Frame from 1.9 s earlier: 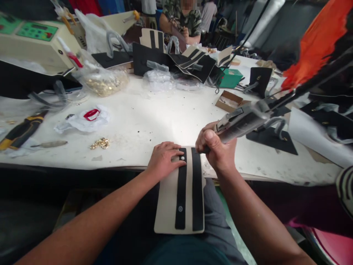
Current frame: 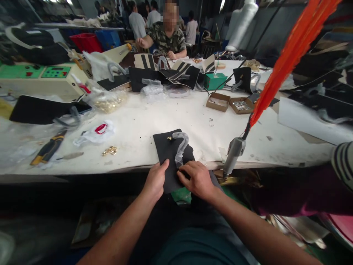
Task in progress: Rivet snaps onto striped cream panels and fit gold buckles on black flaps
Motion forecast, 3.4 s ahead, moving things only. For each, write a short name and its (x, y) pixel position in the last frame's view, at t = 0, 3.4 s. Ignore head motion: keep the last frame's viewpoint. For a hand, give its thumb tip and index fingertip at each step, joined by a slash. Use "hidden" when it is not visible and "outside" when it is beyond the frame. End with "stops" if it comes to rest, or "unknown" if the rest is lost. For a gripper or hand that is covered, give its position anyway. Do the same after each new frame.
striped cream and black panel: (174, 158) (186, 199)
left hand: (171, 159)/(171, 158) (169, 183)/(176, 185)
right hand: (179, 171)/(180, 172) (183, 184)/(179, 183)

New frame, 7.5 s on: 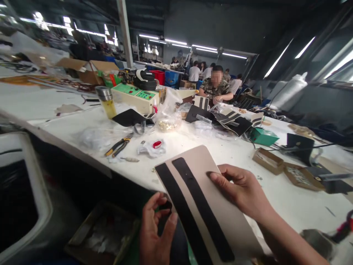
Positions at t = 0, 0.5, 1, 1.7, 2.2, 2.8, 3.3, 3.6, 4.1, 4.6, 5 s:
striped cream and black panel: (207, 210) (159, 246) (148, 235) (159, 230) (212, 230) (232, 234) outside outside outside outside (247, 252)
small gold buckle: hidden hidden (163, 171) (190, 186) (230, 226) (250, 234) (268, 256) outside outside outside hidden
right hand: (212, 175)/(213, 186) outside (162, 177)/(162, 175) (188, 188)/(190, 190) (231, 230)/(229, 230) (255, 236)/(250, 239) outside/(285, 264) outside outside outside (254, 244)/(244, 236)

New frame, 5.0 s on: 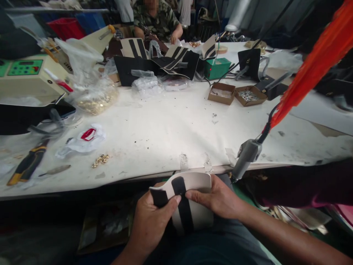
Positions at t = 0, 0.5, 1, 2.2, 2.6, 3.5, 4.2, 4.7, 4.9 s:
striped cream and black panel: (185, 202) (185, 193) (185, 198) (184, 173) stops
left hand: (179, 193)/(176, 186) (175, 166)/(174, 162) (167, 162)/(157, 145) (177, 161)/(173, 156) stops
right hand: (186, 196)/(184, 189) (181, 163)/(183, 164) (180, 162)/(182, 160) (242, 119)/(241, 118) (235, 121)/(234, 121) (224, 112)/(224, 113) (223, 113)/(223, 114) stops

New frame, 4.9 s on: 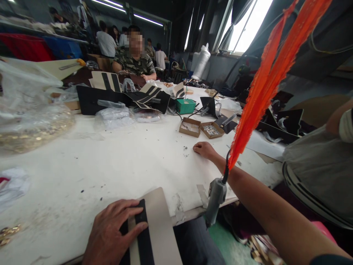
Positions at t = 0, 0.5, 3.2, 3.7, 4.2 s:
striped cream and black panel: (152, 234) (152, 236) (145, 222) (146, 223) outside
left hand: (144, 222)/(140, 210) (144, 222)/(140, 211) (151, 250)/(146, 225) (152, 251)/(146, 223) (142, 227)/(142, 218)

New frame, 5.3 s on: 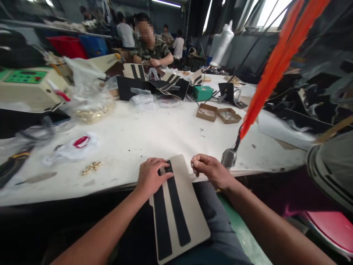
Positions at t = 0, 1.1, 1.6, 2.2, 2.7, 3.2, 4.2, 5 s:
grey hanging electric screwdriver: (228, 160) (228, 160) (228, 160) (228, 160) (228, 160) (210, 155) (160, 144) (157, 143)
striped cream and black panel: (176, 208) (169, 174) (165, 174) (163, 174) (178, 205) stops
small silver snap rivet: (194, 165) hidden hidden hidden (169, 169) (169, 169) (169, 169) hidden
left hand: (171, 171)/(169, 166) (173, 185)/(168, 173) (171, 184)/(167, 172) (171, 181)/(167, 172) (169, 171)/(169, 165) (171, 173)/(171, 166) stops

